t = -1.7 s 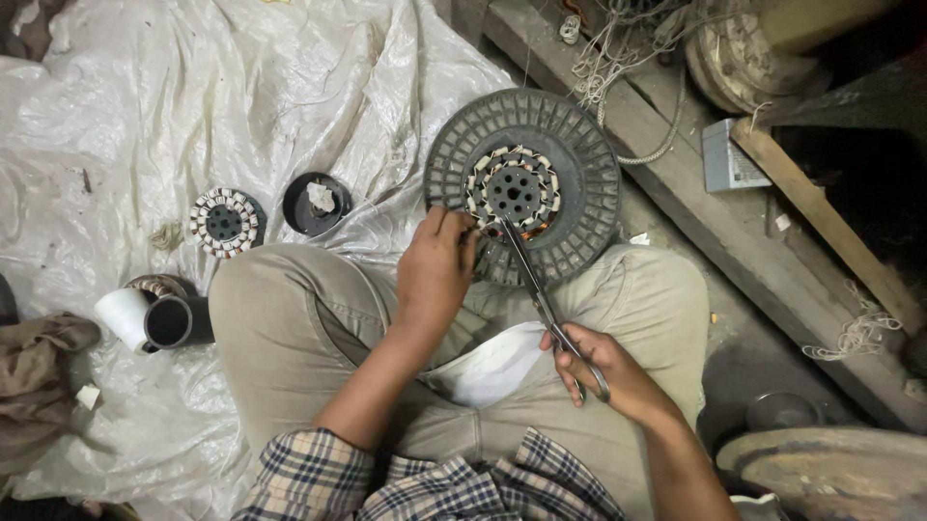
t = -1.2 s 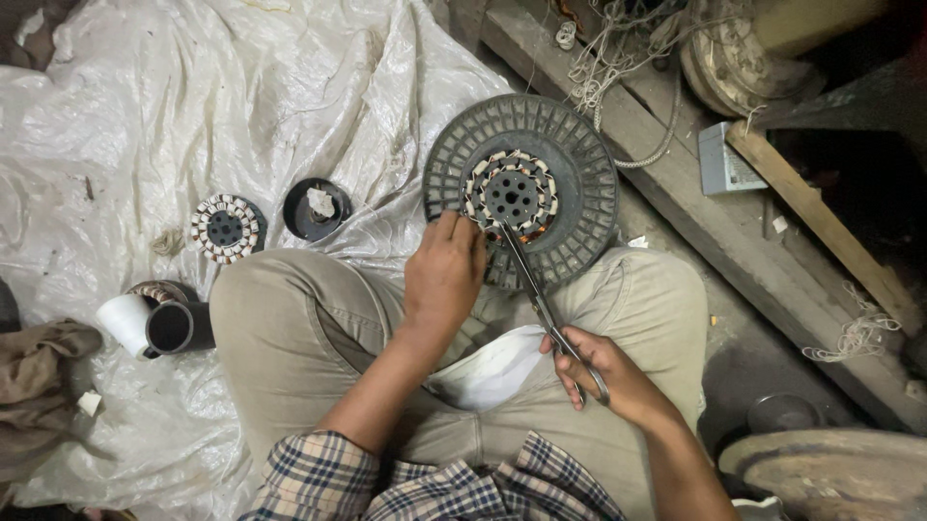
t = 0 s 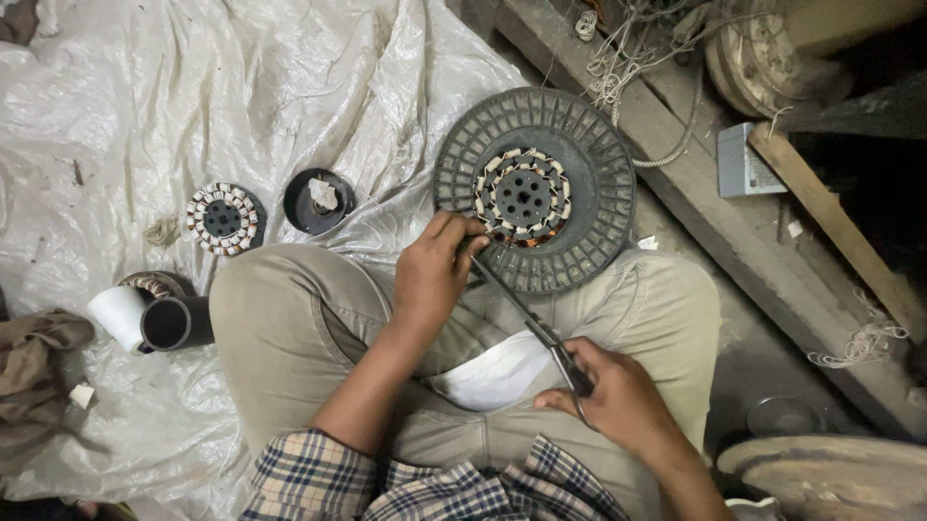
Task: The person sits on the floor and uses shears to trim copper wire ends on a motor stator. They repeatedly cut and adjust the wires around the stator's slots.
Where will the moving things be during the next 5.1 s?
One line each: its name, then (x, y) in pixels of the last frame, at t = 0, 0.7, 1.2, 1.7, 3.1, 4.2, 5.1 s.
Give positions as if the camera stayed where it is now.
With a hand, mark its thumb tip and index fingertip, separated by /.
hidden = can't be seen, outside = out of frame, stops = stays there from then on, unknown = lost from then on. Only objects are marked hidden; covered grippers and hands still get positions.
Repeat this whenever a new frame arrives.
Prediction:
large metal shears: (539, 330) (569, 305) (562, 308) (564, 316) (571, 341) (593, 341) (576, 350)
left hand: (484, 240)/(477, 231) (478, 226)/(477, 216) (446, 229)/(484, 207) (472, 227)/(487, 220) (487, 248)/(495, 240) (490, 250)/(500, 242) (495, 259)/(500, 244)
right hand: (537, 405)/(562, 354) (575, 357)/(615, 307) (556, 363)/(602, 319) (548, 372)/(599, 333) (550, 410)/(606, 384) (660, 391)/(614, 402) (629, 398)/(591, 406)

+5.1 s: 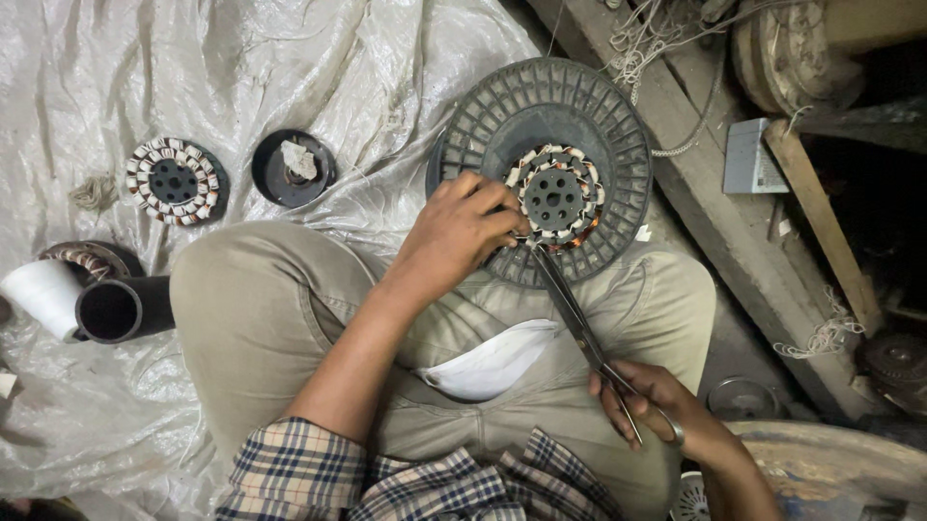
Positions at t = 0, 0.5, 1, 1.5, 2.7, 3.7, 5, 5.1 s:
large metal shears: (587, 343) (592, 341) (585, 322) (596, 336) (614, 312) (636, 329) (615, 317) (613, 316)
left hand: (514, 248)/(521, 233) (516, 248)/(522, 232) (514, 244)/(520, 226) (513, 242)/(522, 207) (513, 243)/(513, 219) (518, 248)/(519, 223) (535, 256)/(532, 244) (540, 262)/(537, 245)
right hand: (647, 400)/(593, 395) (643, 397)/(601, 393) (604, 391)/(595, 370) (618, 409)/(605, 386) (613, 374)/(656, 342) (650, 404)/(655, 350) (632, 377)/(620, 353) (637, 378)/(620, 354)

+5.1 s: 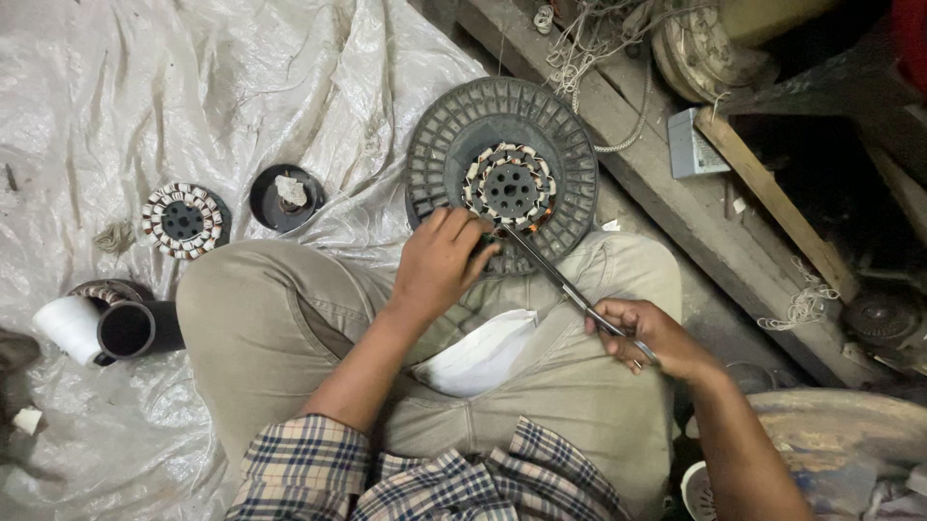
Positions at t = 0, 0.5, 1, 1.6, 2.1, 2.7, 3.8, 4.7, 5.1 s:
large metal shears: (578, 298) (579, 295) (579, 298) (570, 301) (576, 277) (571, 298) (576, 312) (552, 267) (580, 320)
left hand: (493, 246)/(487, 230) (500, 229)/(490, 222) (465, 200)/(457, 197) (480, 237)/(476, 215) (461, 223)/(480, 202) (471, 222)/(479, 210) stops
right hand: (609, 353)/(590, 334) (602, 347)/(589, 330) (601, 347)/(589, 333) (591, 357)/(588, 337) (579, 338)/(609, 290) (581, 355)/(602, 304) (611, 372)/(600, 350) (576, 311)/(595, 271) (607, 383)/(601, 347)

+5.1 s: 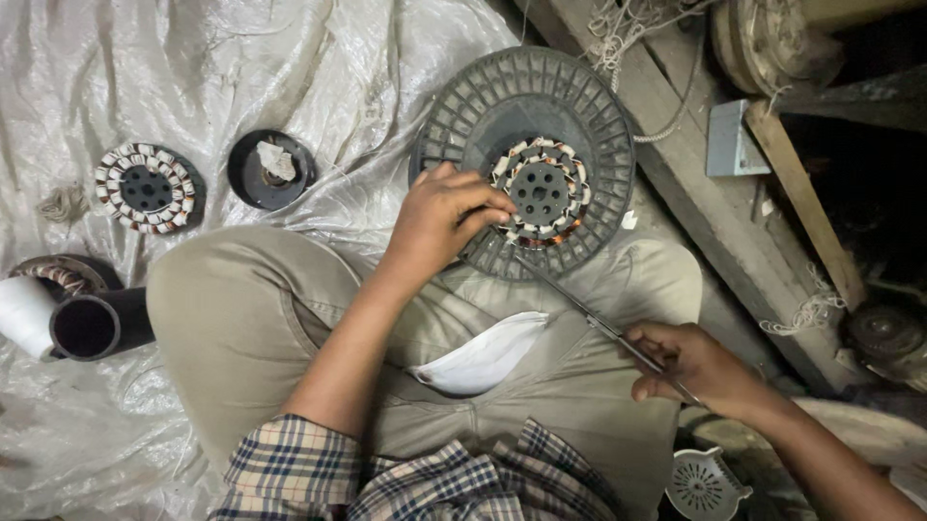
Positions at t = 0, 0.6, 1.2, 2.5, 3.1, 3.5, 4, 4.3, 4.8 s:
large metal shears: (600, 324) (600, 314) (600, 316) (588, 252) (619, 276) (576, 265) (586, 258) (580, 255) (574, 258)
left hand: (506, 222)/(507, 210) (507, 223)/(507, 210) (507, 224)/(505, 213) (509, 224)/(507, 213) (503, 241)/(508, 230) (517, 233)/(519, 224) (509, 249)/(503, 247) (510, 244)/(496, 246) (497, 240)/(490, 235)
right hand: (623, 394)/(617, 352) (638, 379)/(618, 357) (611, 387)/(619, 347) (627, 286)/(636, 247) (598, 339)/(608, 310) (556, 308)/(574, 293) (565, 296)/(579, 287) (560, 296)/(576, 287) (556, 297)/(576, 289)

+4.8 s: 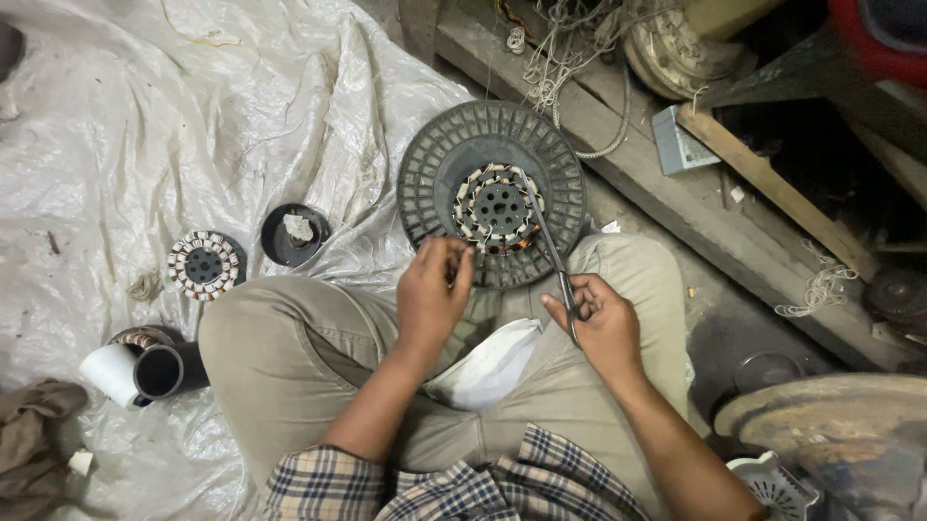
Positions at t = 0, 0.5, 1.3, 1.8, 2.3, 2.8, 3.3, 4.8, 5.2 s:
large metal shears: (555, 263) (550, 259) (545, 259) (545, 261) (540, 259) (540, 260) (539, 260) (535, 299) (517, 343)
wound motor stator: (498, 207) (498, 204) (496, 203) (496, 218) (498, 217) (498, 218) (498, 215) (478, 220) (486, 222)
left hand: (472, 253)/(465, 251) (485, 256)/(479, 253) (483, 253)/(474, 246) (480, 268)/(472, 263) (490, 284)/(479, 275) (483, 267)/(475, 264) (487, 264)/(476, 260) (443, 261)/(434, 251) (460, 266)/(441, 237)
right hand: (546, 301)/(564, 292) (541, 300)/(561, 291) (538, 303)/(560, 290) (538, 304)/(560, 291) (537, 305)/(559, 287) (535, 305)/(558, 287) (536, 306)/(560, 287) (533, 353)/(542, 315) (547, 397)/(520, 379)

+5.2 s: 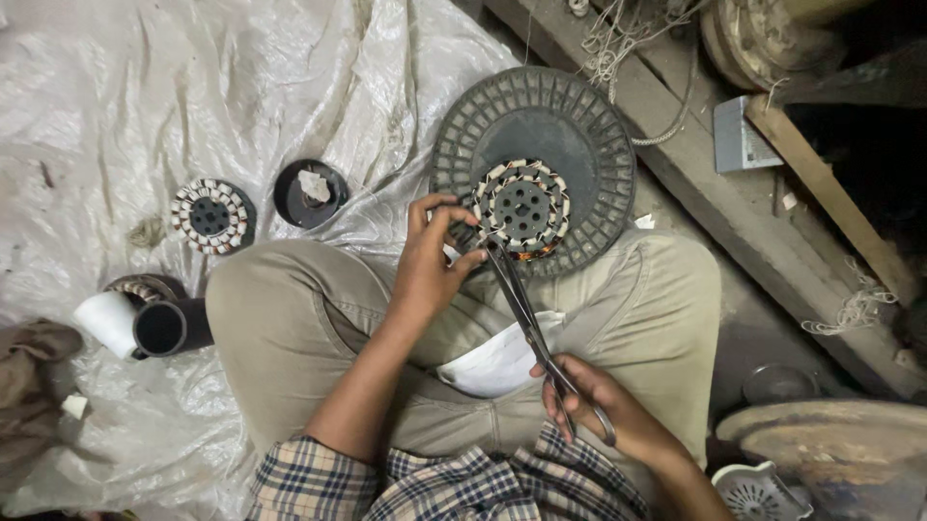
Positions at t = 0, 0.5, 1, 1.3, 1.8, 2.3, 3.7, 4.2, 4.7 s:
large metal shears: (536, 340) (533, 332) (532, 335) (530, 335) (530, 340) (563, 347) (553, 351) (593, 317) (578, 306)
wound motor stator: (520, 208) (518, 209) (516, 210) (517, 212) (528, 228) (529, 222) (529, 218) (535, 218) (532, 225)
left hand: (485, 252)/(470, 219) (485, 259)/(481, 190) (485, 259)/(482, 187) (484, 261)/(482, 192) (487, 256)/(477, 203) (496, 262)/(489, 240) (487, 250)/(484, 239) (500, 256)/(499, 254) (505, 275)/(495, 254)
right hand: (565, 403)/(533, 375) (547, 395)/(534, 367) (543, 393)/(533, 369) (531, 405)/(529, 367) (532, 416)/(549, 359) (583, 428)/(568, 383) (576, 419)/(561, 389) (591, 386)/(597, 354) (577, 367)/(580, 345)

